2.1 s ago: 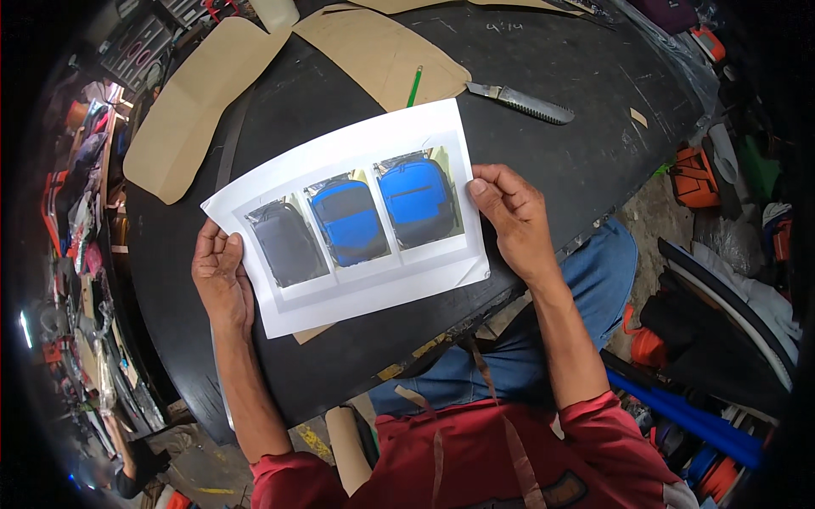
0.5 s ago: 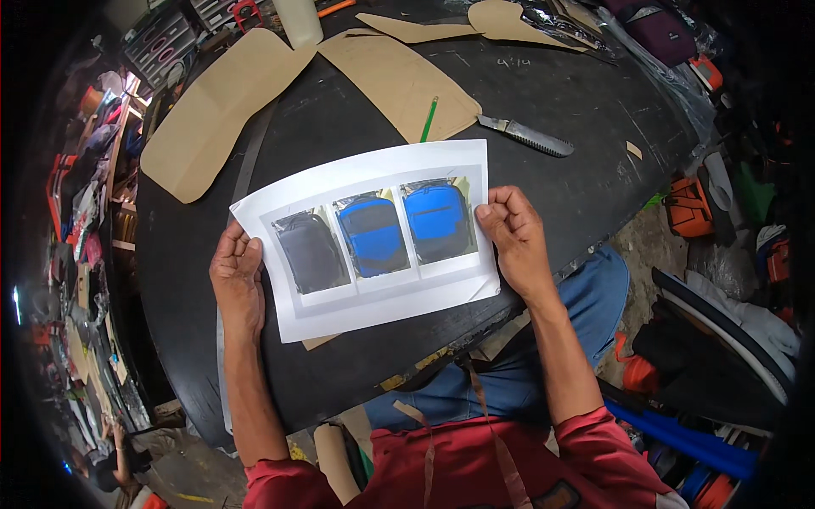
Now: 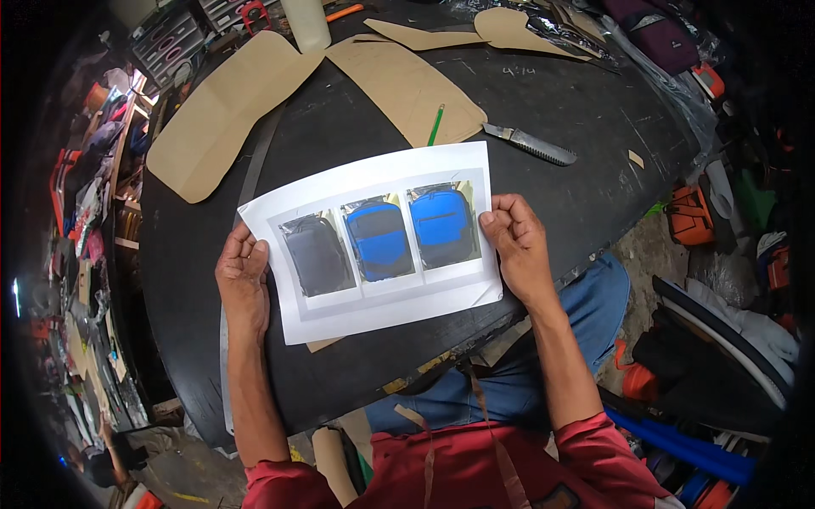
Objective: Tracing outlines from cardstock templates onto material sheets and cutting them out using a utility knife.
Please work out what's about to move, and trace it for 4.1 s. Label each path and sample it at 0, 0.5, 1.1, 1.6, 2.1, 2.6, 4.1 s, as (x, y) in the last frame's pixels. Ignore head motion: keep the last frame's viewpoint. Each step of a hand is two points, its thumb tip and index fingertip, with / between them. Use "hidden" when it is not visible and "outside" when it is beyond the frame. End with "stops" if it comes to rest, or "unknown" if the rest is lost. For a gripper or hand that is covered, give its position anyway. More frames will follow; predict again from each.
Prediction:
printed sheet with backpack photos: (378, 241) (377, 241) (377, 241) (394, 227) (393, 227) (568, 98) (585, 92)
green pencil: (436, 126) (436, 126) (436, 126) (436, 126) (436, 126) (436, 126) (437, 103)
narrow bent cardstock template: (321, 345) (321, 345) (321, 345) (321, 345) (321, 345) (321, 345) (365, 289)
left hand: (264, 240)/(259, 214) (262, 240)/(258, 214) (263, 239)/(257, 213) (260, 238)/(255, 213) (258, 238)/(255, 212) (259, 238)/(255, 214) (362, 330)/(353, 267)
right hand: (484, 214)/(479, 206) (484, 213)/(480, 207) (484, 212)/(479, 206) (499, 204)/(495, 201) (500, 204)/(496, 201) (618, 157)/(616, 154) (460, 107)/(460, 101)

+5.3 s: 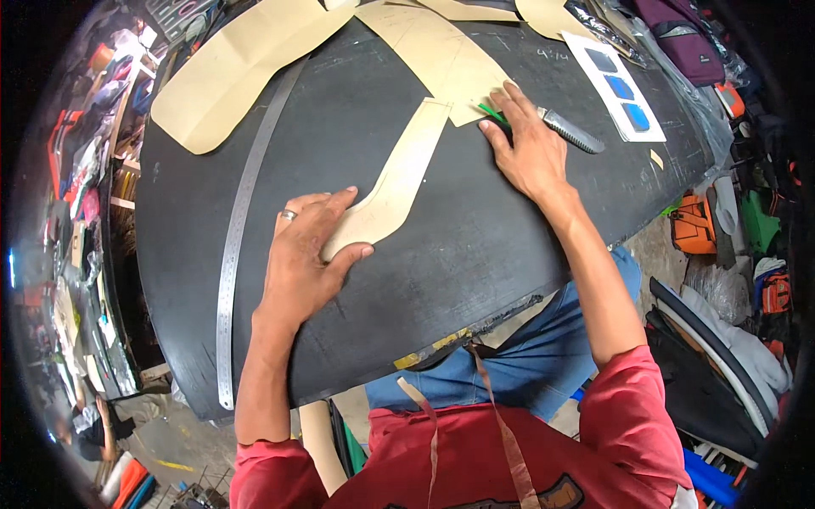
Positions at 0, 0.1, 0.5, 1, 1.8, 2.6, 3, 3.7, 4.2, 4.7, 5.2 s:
green pencil: (494, 115) (487, 113) (485, 141) (479, 204) (492, 152) (548, 176) (518, 155) (481, 188) (481, 222) stops
narrow bent cardstock template: (387, 206) (388, 204) (389, 201) (380, 195) (367, 195) stops
wide rounded cardstock template: (438, 55) (443, 55) (442, 67) (444, 94) (440, 98) (428, 144) (428, 144) (420, 144) (422, 161) stops
left hand: (364, 252)/(352, 195) (364, 251)/(352, 195) (368, 253)/(354, 200) (360, 244)/(353, 200) (326, 217)/(329, 186) (332, 221)/(333, 190) (333, 223)/(338, 193) (335, 221)/(339, 195) (328, 213)/(336, 194) stops
right hand: (489, 125)/(497, 100) (485, 123)/(493, 100) (491, 154)/(491, 136) (485, 212)/(487, 188) (492, 154)/(503, 135) (532, 168)/(520, 157) (516, 136)/(511, 104) (467, 196)/(466, 156) (465, 226)/(466, 189) stops

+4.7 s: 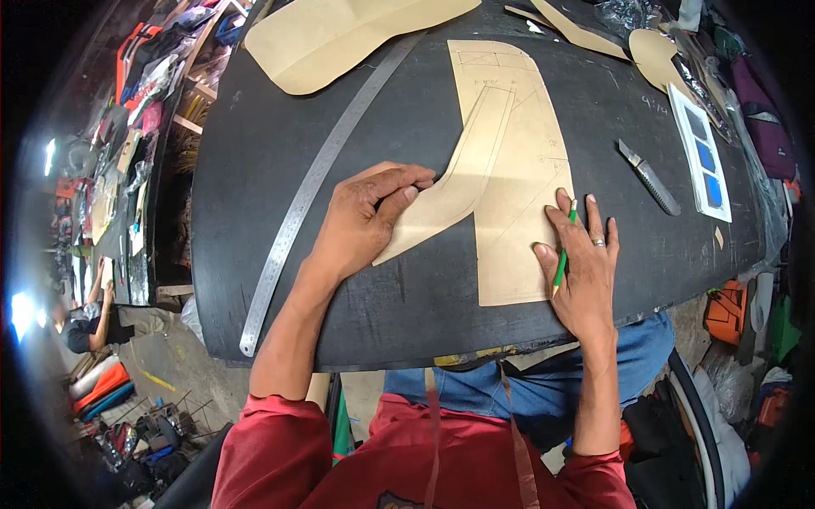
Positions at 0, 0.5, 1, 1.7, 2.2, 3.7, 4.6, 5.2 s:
green pencil: (564, 251) (564, 251) (564, 250) (564, 248) (565, 247) (552, 236) (682, 213) (686, 215)
narrow bent cardstock template: (460, 191) (460, 189) (461, 190) (461, 189) (460, 187) (423, 177) (404, 169) (425, 164)
left hand: (417, 193)/(429, 179) (414, 188)/(427, 175) (414, 188)/(428, 176) (413, 189)/(429, 174) (412, 187)/(427, 175) (382, 187)/(386, 166) (374, 188)/(373, 175) (400, 197)/(402, 180)
right hand: (540, 246)/(549, 212) (541, 246)/(552, 211) (541, 245)/(552, 212) (542, 244)/(553, 211) (542, 244)/(553, 211) (539, 240)/(557, 206) (678, 216)/(688, 202) (682, 209)/(689, 203)

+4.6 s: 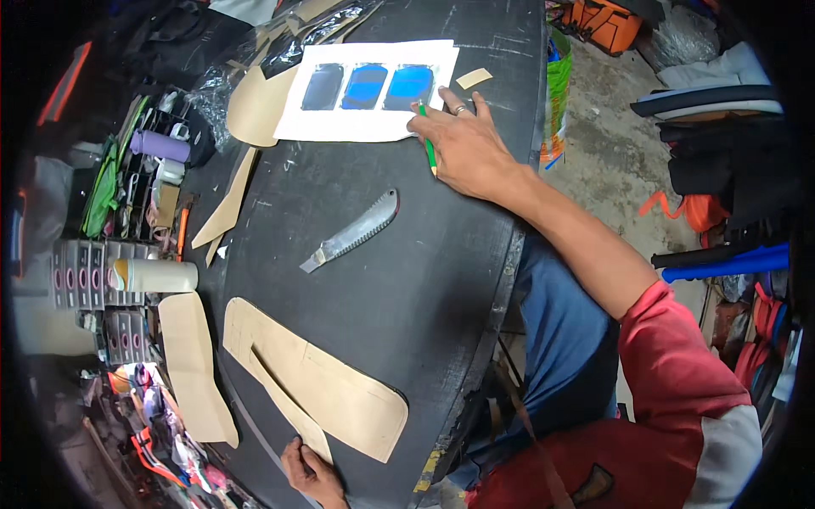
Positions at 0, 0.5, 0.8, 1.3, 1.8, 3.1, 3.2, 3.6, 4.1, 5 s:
green pencil: (428, 140) (430, 138) (429, 128) (441, 122) (456, 109) (472, 102) (471, 102) (472, 100) (473, 101) (495, 90)
right hand: (430, 149)/(416, 124) (417, 146)/(417, 126) (419, 125)/(419, 116) (437, 122)/(430, 112) (462, 109)/(448, 92) (446, 114)/(468, 80) (445, 115)/(468, 80) (445, 114)/(467, 74) (448, 114)/(468, 78) (477, 80)/(479, 72)

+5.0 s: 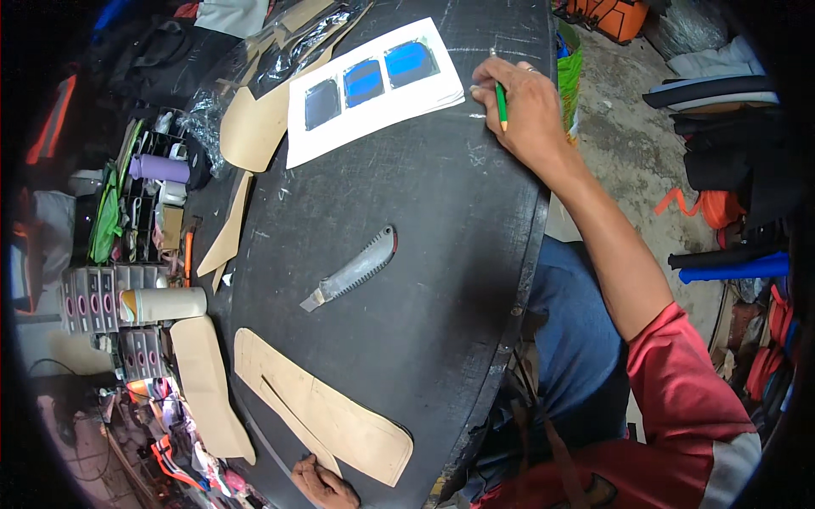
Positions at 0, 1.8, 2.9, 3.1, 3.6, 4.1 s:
green pencil: (500, 99) hidden (354, 442) (340, 442) (352, 426) (343, 440)
narrow bent cardstock template: (306, 435) (317, 437) (320, 412) (318, 406) stops
left hand: (322, 469)/(316, 459) (322, 469)/(314, 455) (321, 429)/(314, 418) (315, 425)/(312, 412) stops
right hand: (479, 89)/(481, 80) (628, 184)/(616, 197) (345, 448)/(346, 444) (330, 449)/(335, 446) (318, 439)/(318, 397) (346, 446)/(316, 427)

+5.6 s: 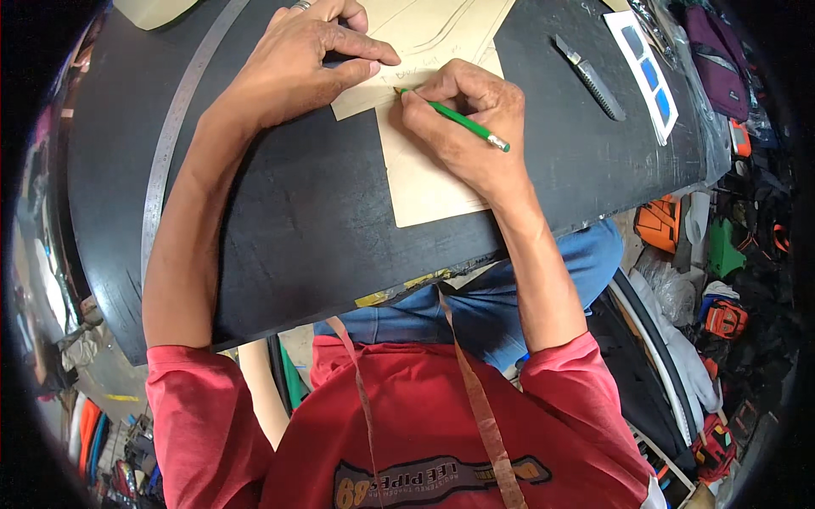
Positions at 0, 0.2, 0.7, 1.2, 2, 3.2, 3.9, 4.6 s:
green pencil: (452, 117) (455, 116) (457, 116) (465, 115) (464, 114) (488, 107) (490, 105) (550, 138)
left hand: (368, 70)/(382, 60) (366, 67)/(383, 58) (365, 70)/(382, 60) (364, 69)/(383, 57) (367, 69)/(380, 53) (361, 71)/(381, 54) (363, 70)/(381, 54) (378, 89)/(378, 37)
right hand: (403, 103)/(425, 111) (406, 100)/(426, 111) (411, 100)/(433, 113) (418, 95)/(437, 109) (424, 99)/(446, 111) (444, 87)/(460, 101) (447, 89)/(467, 99) (513, 112)/(526, 94)

